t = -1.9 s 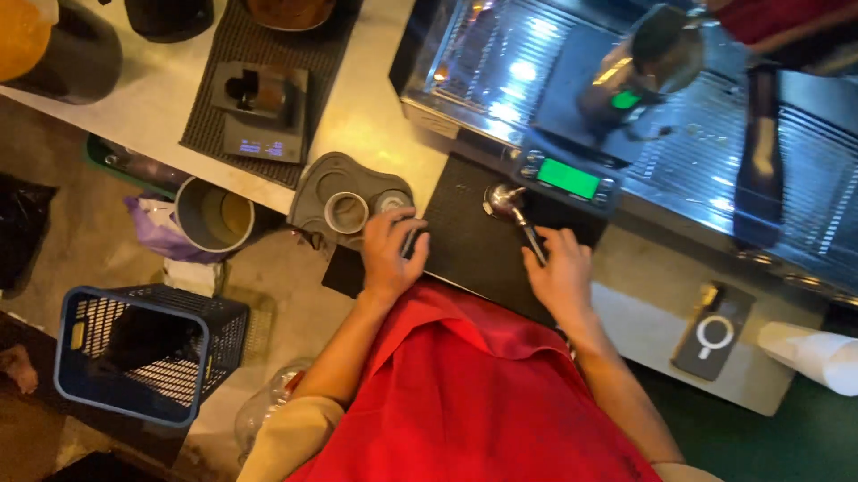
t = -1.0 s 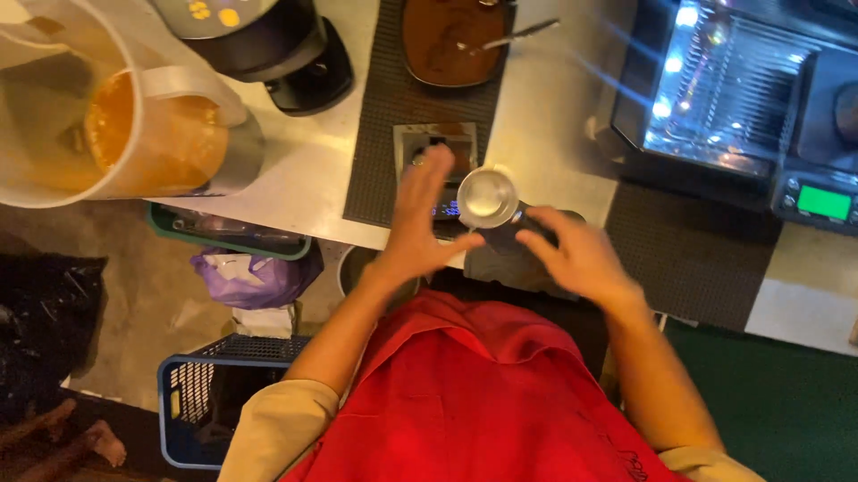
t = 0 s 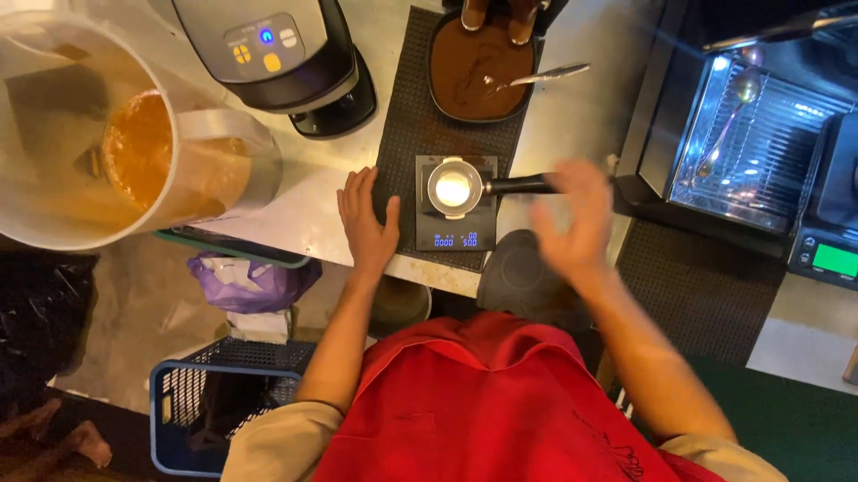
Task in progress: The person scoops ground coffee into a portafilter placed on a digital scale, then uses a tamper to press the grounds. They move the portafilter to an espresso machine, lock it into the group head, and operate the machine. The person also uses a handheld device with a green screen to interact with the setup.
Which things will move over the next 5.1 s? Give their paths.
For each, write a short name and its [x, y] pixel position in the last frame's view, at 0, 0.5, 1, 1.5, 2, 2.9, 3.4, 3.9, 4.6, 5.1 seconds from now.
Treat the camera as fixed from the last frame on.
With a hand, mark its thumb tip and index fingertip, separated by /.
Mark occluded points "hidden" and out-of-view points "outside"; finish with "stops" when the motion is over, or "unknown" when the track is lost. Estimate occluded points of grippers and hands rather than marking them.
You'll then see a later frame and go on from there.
metal spoon: [536, 78] [522, 84] [524, 59] [542, 69] [557, 78] [537, 73] [559, 77] [509, 197] [551, 91] [536, 166]
left hand: [396, 197]/[376, 170] [397, 194]/[387, 178] [398, 194]/[392, 182] [398, 194]/[394, 185] stops
right hand: [530, 199]/[547, 167] [535, 84]/[526, 75] [538, 71]/[523, 62] [571, 60]/[548, 60] [586, 63]/[561, 68] [554, 60]/[543, 67] [593, 59]/[573, 64] [512, 213]/[504, 208] [588, 87]/[584, 74] [571, 157]/[570, 139]

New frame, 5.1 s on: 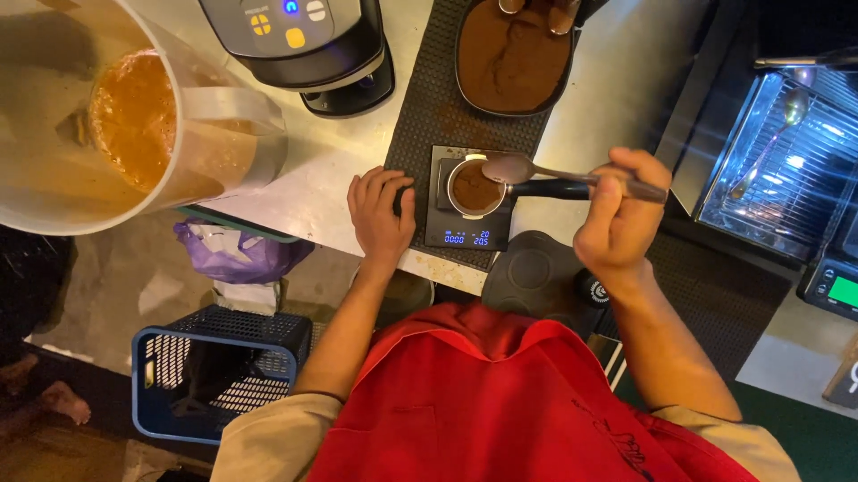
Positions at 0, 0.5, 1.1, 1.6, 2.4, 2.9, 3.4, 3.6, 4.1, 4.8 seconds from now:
steel portafilter with black handle: [501, 189] [501, 189] [501, 189] [501, 189] [501, 189] [544, 217] [558, 348] [553, 344] stops
metal spoon: [570, 177] [552, 181] [570, 90] [544, 192] [551, 83] [551, 83] [551, 83] [551, 83] [551, 83] hidden
round black tamper with white logo: [594, 289] [594, 289] [594, 289] [594, 289] [594, 289] [594, 289] [594, 289] [594, 289] [594, 289] [618, 311]
left hand: [411, 185]/[410, 182] [411, 186]/[411, 183] [409, 189]/[412, 183] [411, 186]/[410, 183] [409, 188]/[411, 184] [412, 187]/[413, 182] [570, 353]/[587, 320] [590, 387]/[621, 340] [578, 371]/[614, 330] [600, 335]/[644, 301]
right hand: [612, 174]/[613, 153] [591, 173]/[587, 154] [594, 103]/[582, 90] [578, 192]/[568, 179] [575, 102]/[641, 75] [573, 220]/[576, 262] [547, 380]/[532, 391] [541, 377]/[525, 388] [544, 369]/[531, 384] [557, 371]/[548, 384]

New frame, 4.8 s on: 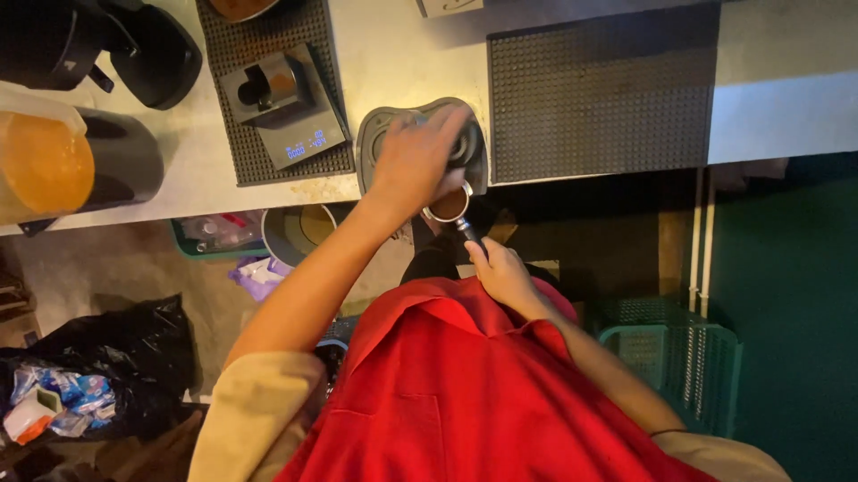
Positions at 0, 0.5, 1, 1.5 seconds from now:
round black tamper with white logo: [457, 141] [441, 201] stops
left hand: [456, 176]/[470, 114] [442, 230]/[446, 180] [451, 231]/[458, 192] [448, 234]/[454, 234]

